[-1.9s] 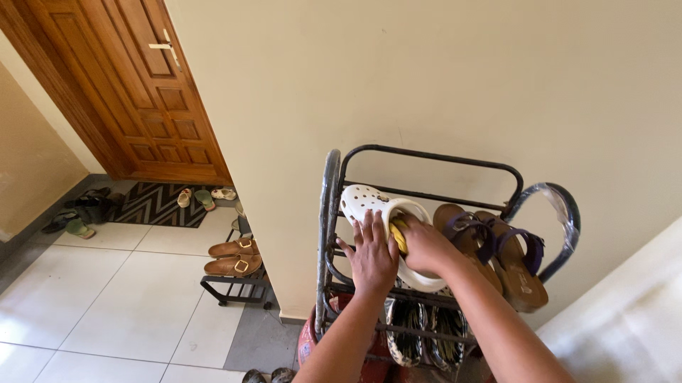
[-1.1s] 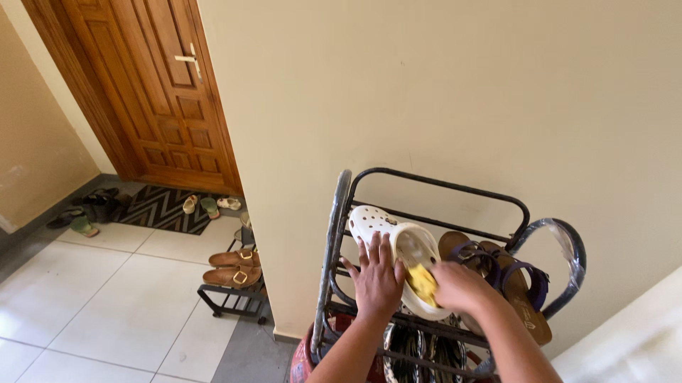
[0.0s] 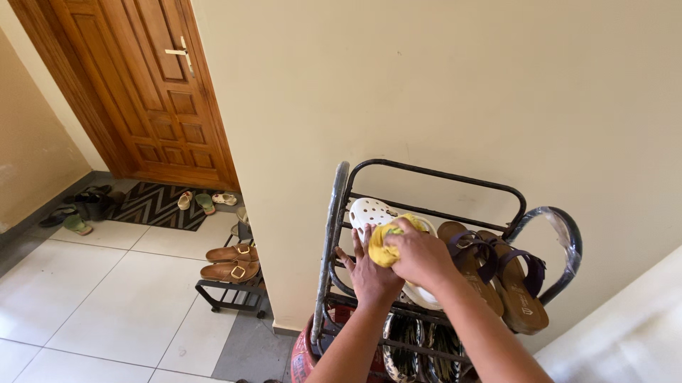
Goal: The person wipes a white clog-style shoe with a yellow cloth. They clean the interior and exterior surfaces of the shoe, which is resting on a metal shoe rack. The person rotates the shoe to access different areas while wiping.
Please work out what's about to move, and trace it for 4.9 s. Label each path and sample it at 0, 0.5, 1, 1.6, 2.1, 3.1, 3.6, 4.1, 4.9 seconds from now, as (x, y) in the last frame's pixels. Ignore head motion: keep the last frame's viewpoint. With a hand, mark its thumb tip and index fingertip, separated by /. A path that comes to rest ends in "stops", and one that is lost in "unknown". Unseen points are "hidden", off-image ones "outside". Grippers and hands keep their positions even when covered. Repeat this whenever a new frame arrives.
yellow cloth: (386, 244) (386, 257) (398, 244) (400, 220) (408, 216) (423, 225) (407, 210) (400, 212) (414, 218)
right hand: (401, 265)/(387, 247) (390, 276)/(383, 256) (401, 255)/(394, 233) (389, 230)/(392, 208) (408, 223)/(412, 209) (410, 212)/(420, 200) (405, 223)/(410, 207) (403, 222)/(405, 208) (409, 217)/(415, 206)

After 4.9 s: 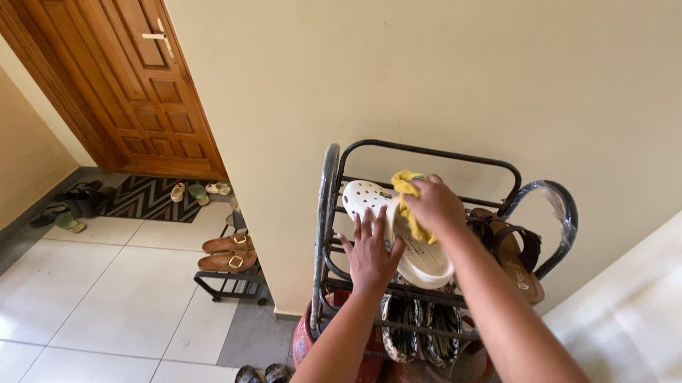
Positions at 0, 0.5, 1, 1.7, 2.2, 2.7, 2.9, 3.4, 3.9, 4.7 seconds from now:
white clog shoe: (396, 233) (394, 230) (395, 229) (404, 232) (390, 245) (382, 247) (381, 245) (376, 247) (398, 238) (393, 223)
yellow cloth: (409, 199) (382, 213) (439, 237) (501, 228) (456, 210) (395, 206) (394, 198) (395, 217) (422, 197) (325, 209)
left hand: (401, 236)/(380, 205) (399, 240)/(356, 206) (394, 236)/(371, 213) (383, 212)/(370, 201) (382, 230)/(370, 245) (381, 228)/(375, 236) (374, 225)/(365, 228) (367, 221)/(378, 226) (389, 201)/(393, 226) (338, 211)/(314, 195)
right hand: (404, 198)/(410, 186) (388, 227)/(379, 211) (439, 233)/(439, 217) (508, 215)/(501, 199) (466, 233)/(471, 180) (399, 219)/(389, 200) (403, 204)/(402, 184) (393, 231)/(389, 206) (431, 203)/(417, 174) (381, 227)/(381, 212)

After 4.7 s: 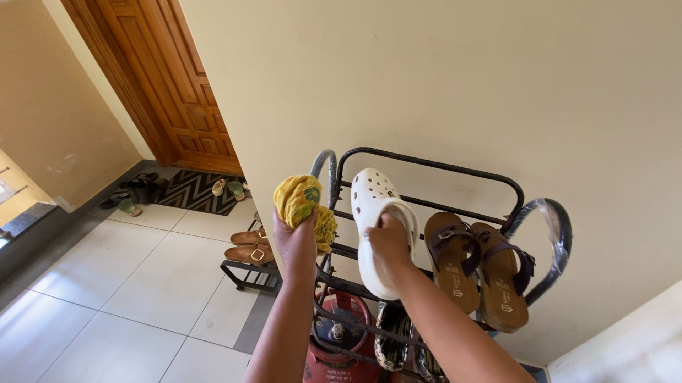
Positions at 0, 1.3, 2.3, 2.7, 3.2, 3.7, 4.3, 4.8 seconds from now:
white clog shoe: (380, 228) (381, 247) (382, 244) (383, 243) (369, 225) (378, 237) (374, 243) (373, 244)
yellow cloth: (303, 207) (347, 197) (344, 193) (311, 204) (247, 209) (360, 231) (334, 219) (375, 243)
left hand: (313, 211)/(294, 194) (354, 211)/(344, 193) (338, 216)/(341, 194) (309, 224)/(294, 198) (251, 219)/(242, 207) (355, 258)/(355, 224) (333, 237)/(328, 216) (357, 267)/(358, 240)
right hand: (366, 230)/(372, 216) (382, 234)/(404, 226) (385, 229)/(393, 245) (378, 230)/(390, 225) (402, 217)/(395, 205) (374, 222)/(379, 215) (370, 221)/(381, 218) (365, 221)/(377, 219)

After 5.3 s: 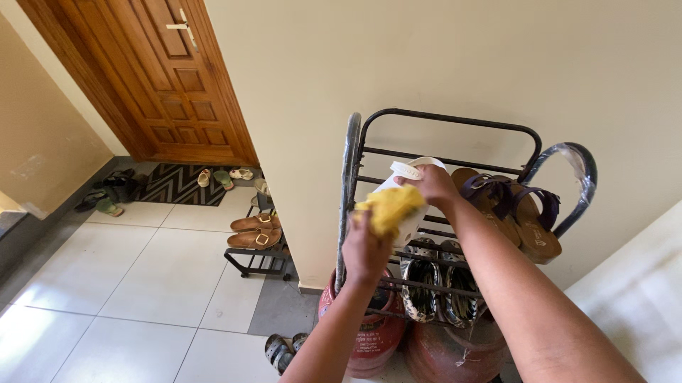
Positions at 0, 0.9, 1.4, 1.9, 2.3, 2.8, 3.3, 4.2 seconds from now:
yellow cloth: (391, 209) (389, 209) (366, 191) (383, 190) (385, 177) (396, 179) (406, 192) (395, 206)
left hand: (391, 231)/(369, 208) (383, 231)/(370, 204) (367, 212)/(353, 192) (374, 206)/(364, 187) (372, 194)/(364, 182) (398, 201)/(384, 191) (410, 221)/(386, 204) (400, 221)/(385, 204)
right hand: (395, 181)/(403, 180) (393, 184)/(402, 180) (395, 186)/(403, 184) (398, 188)/(403, 183) (403, 189)/(405, 184) (409, 189)/(403, 184) (402, 175)/(395, 180) (390, 186)/(404, 188)

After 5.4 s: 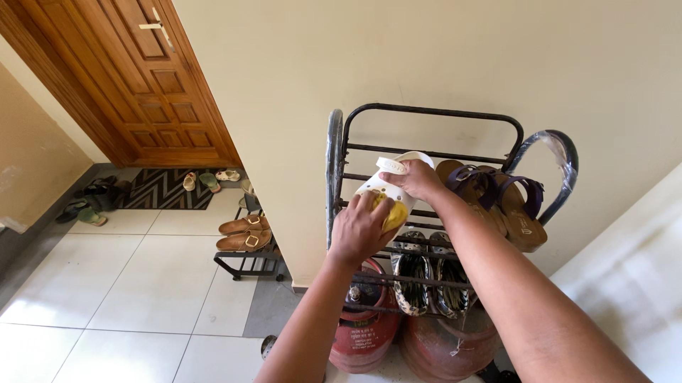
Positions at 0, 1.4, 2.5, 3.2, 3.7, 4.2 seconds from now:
white clog shoe: (393, 196) (394, 204) (394, 199) (386, 209) (389, 206) (409, 216)
yellow cloth: (390, 212) (386, 192) (375, 206) (387, 172) (410, 24) outside
left hand: (398, 226)/(387, 203) (396, 200)/(377, 184) (386, 214)/(369, 194) (394, 184)/(381, 162) outside outside
right hand: (379, 178)/(389, 175) (381, 178)/(384, 173) (380, 179)/(389, 178) (384, 186)/(386, 182) (385, 190)/(389, 183) (402, 201)/(401, 191)

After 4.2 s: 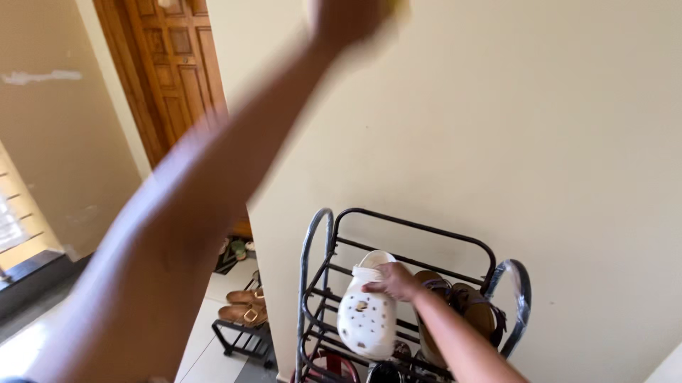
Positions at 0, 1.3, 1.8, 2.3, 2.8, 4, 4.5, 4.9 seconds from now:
white clog shoe: (369, 305) (379, 300) (380, 295) (381, 295) (378, 289) (379, 290) (379, 294) (374, 291)
yellow cloth: (392, 9) (356, 273) (359, 276) (350, 291) (346, 293) (361, 282) (365, 289) (372, 280)
left hand: (400, 44)/(387, 20) (357, 266)/(341, 253) (362, 273)/(344, 255) (356, 281)/(351, 274) (351, 280)/(331, 272) (364, 275)/(344, 268) (374, 284)/(350, 271) (375, 289)/(367, 262)
right hand: (363, 289)/(369, 280) (369, 260)/(378, 278) (365, 259)/(376, 273) (364, 258)/(380, 277) (364, 256)/(381, 276) (362, 254)/(377, 274) stops

